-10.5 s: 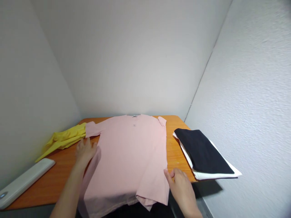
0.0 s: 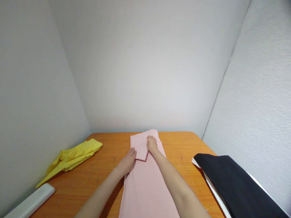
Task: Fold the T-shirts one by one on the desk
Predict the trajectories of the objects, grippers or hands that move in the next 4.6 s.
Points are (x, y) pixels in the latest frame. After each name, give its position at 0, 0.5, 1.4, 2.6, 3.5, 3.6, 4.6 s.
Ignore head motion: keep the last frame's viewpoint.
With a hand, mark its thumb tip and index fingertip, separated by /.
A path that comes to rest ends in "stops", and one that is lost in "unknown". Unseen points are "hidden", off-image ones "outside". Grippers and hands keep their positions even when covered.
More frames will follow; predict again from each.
pink T-shirt: (146, 173) (148, 174) (149, 193) hidden outside outside (151, 198)
left hand: (131, 161)/(137, 152) (136, 165)/(138, 155) (136, 172)/(138, 161) unknown
right hand: (147, 142)/(149, 139) (153, 142)/(158, 137) (154, 167)/(156, 157) unknown

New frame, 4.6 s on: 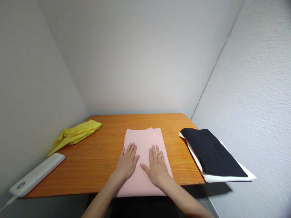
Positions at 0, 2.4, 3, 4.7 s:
pink T-shirt: (144, 159) (190, 157) (230, 152) (213, 153)
yellow T-shirt: (76, 133) (76, 133) (76, 133) (123, 143)
right hand: (142, 162)/(151, 148) (207, 174)/(214, 175) (240, 156)/(239, 148) (176, 147)/(177, 140)

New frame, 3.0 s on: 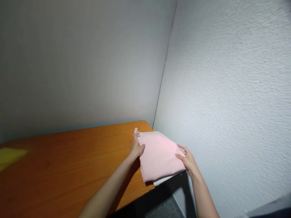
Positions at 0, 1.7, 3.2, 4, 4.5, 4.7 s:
pink T-shirt: (159, 156) (167, 154) stops
yellow T-shirt: (10, 157) outside hidden hidden hidden outside
left hand: (145, 145)/(141, 133) (46, 158)/(47, 162) unknown
right hand: (176, 153)/(178, 145) (124, 161)/(128, 151) unknown

